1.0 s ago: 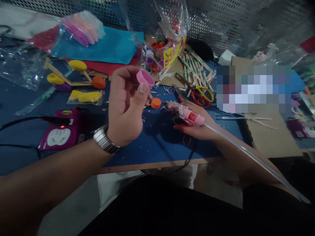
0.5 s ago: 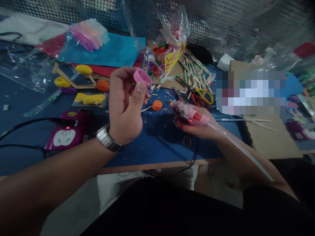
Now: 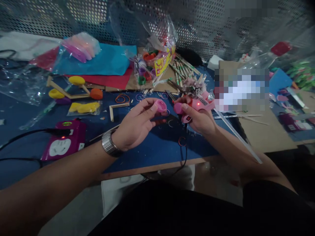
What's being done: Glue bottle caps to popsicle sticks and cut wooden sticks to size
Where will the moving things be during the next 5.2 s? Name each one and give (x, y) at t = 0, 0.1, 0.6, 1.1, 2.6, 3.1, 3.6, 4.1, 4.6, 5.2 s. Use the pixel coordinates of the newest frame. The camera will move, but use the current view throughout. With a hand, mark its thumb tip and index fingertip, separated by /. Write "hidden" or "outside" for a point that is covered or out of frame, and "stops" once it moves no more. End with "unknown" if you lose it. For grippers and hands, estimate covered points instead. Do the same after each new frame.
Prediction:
pink hot glue gun: (197, 100) (197, 101) (194, 104) (190, 106) (201, 115) (201, 115) (201, 114) (201, 113) (200, 113) (199, 112)
pink bottle cap: (160, 106) (160, 105) (163, 108) (163, 109) (172, 121) stops
pink bottle cap: (178, 108) (178, 109) (175, 113) (173, 113) (177, 122) stops
left hand: (162, 105)/(161, 105) (162, 105)/(160, 105) (162, 108)/(163, 106) (163, 109)/(163, 106) (174, 128)/(172, 115) (174, 130)/(172, 115) (176, 132)/(171, 115) (176, 132)/(174, 116) stops
right hand: (181, 105)/(183, 105) (180, 105)/(179, 105) (176, 113)/(175, 109) (172, 118)/(168, 109) (170, 131)/(175, 119) (171, 131)/(175, 117) stops

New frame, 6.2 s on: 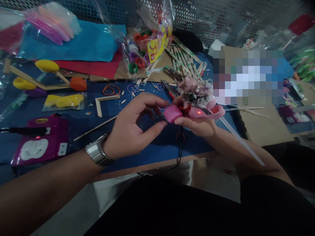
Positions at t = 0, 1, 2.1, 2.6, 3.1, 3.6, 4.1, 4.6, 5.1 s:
pink hot glue gun: (198, 105) (196, 102) (199, 107) (191, 98) (183, 88) (173, 76) (183, 77) (182, 72) (174, 72)
pink bottle cap: (170, 115) (171, 117) (166, 116) (160, 106) (159, 112) (128, 96) (144, 102) (149, 102) (147, 107)
pink bottle cap: (176, 113) (177, 120) (173, 116) (167, 105) (165, 113) (133, 99) (146, 106) (152, 105) (151, 109)
left hand: (168, 125)/(169, 106) (168, 122)/(167, 107) (169, 125)/(170, 111) (163, 106)/(163, 110) (166, 108)/(162, 115) (145, 82)/(147, 95) (154, 95)/(145, 98) (152, 103)/(149, 97) (151, 107)/(149, 101)

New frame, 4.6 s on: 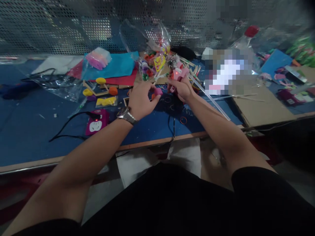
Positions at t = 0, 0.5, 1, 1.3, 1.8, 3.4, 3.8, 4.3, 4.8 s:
pink hot glue gun: (178, 73) (172, 73) (169, 76) (170, 75) (169, 76) (168, 76) (166, 79) (174, 73) (176, 73)
pink bottle cap: (157, 92) (156, 96) (160, 92) (163, 91) (163, 92) (163, 95) (138, 121) stops
pink bottle cap: (159, 93) (159, 97) (162, 93) (164, 92) (164, 93) (165, 97) (141, 121) stops
L-shaped wooden stick piece: (125, 100) (125, 100) (125, 100) (125, 100) (125, 100) (157, 91) (158, 90) (155, 86) (160, 83)
left hand: (160, 96)/(157, 92) (159, 100)/(158, 97) (156, 98)/(156, 84) (157, 100)/(150, 85) (153, 100)/(149, 88) (152, 83)/(150, 76) (155, 86)/(151, 78) (151, 82)/(144, 77) (154, 75)/(152, 77)
right hand: (164, 72)/(167, 79) (160, 81)/(162, 79) (158, 87)/(159, 81) (161, 85)/(161, 80) (159, 85)/(162, 81) (157, 86)/(159, 83) (153, 92)/(159, 87) (159, 85)/(165, 80) (160, 78)/(166, 79)

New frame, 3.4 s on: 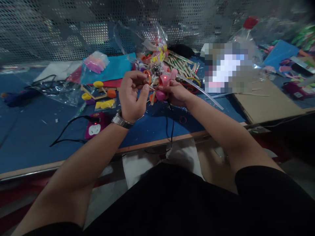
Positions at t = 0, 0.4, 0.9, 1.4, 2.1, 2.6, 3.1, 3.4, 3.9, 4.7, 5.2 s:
pink hot glue gun: (165, 75) (163, 79) (170, 73) (173, 73) (164, 78) (161, 84) (161, 84) (156, 99) (150, 110) (173, 85) (173, 98)
pink bottle cap: (160, 96) (136, 123) (136, 123) (136, 123) (136, 123) (136, 123) (136, 123) (136, 123) (136, 123) (153, 102) (157, 107)
pink bottle cap: (162, 97) (139, 123) (139, 123) (139, 123) (139, 123) (139, 123) (139, 123) (139, 123) (139, 123) (156, 101) (160, 106)
L-shaped wooden stick piece: (154, 92) (155, 91) (152, 86) (156, 84) (154, 91) (150, 94) (138, 86) (119, 80) (113, 85) (143, 91) (149, 97)
left hand: (147, 84)/(145, 77) (150, 87)/(146, 79) (148, 83)/(140, 78) (149, 76)/(147, 78) (151, 88)/(152, 90) (153, 104)/(146, 97) (139, 91)/(134, 86) (120, 79)/(121, 85) (110, 79)/(113, 86) (144, 97)/(146, 98) (149, 100)/(150, 110)
right hand: (154, 87)/(156, 84) (150, 93)/(156, 88) (156, 85)/(162, 80) (156, 78)/(163, 79) (151, 91)/(155, 86) (147, 98)/(151, 95) (146, 100)/(150, 97) (142, 118)/(147, 112) (142, 129)/(141, 118) (156, 105)/(163, 99) (164, 114)/(162, 106)

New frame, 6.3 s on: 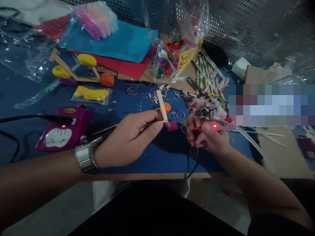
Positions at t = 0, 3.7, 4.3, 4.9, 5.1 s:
pink hot glue gun: (211, 120) hidden (204, 133) stops
left hand: (165, 121)/(169, 127) (161, 122)/(166, 133) stops

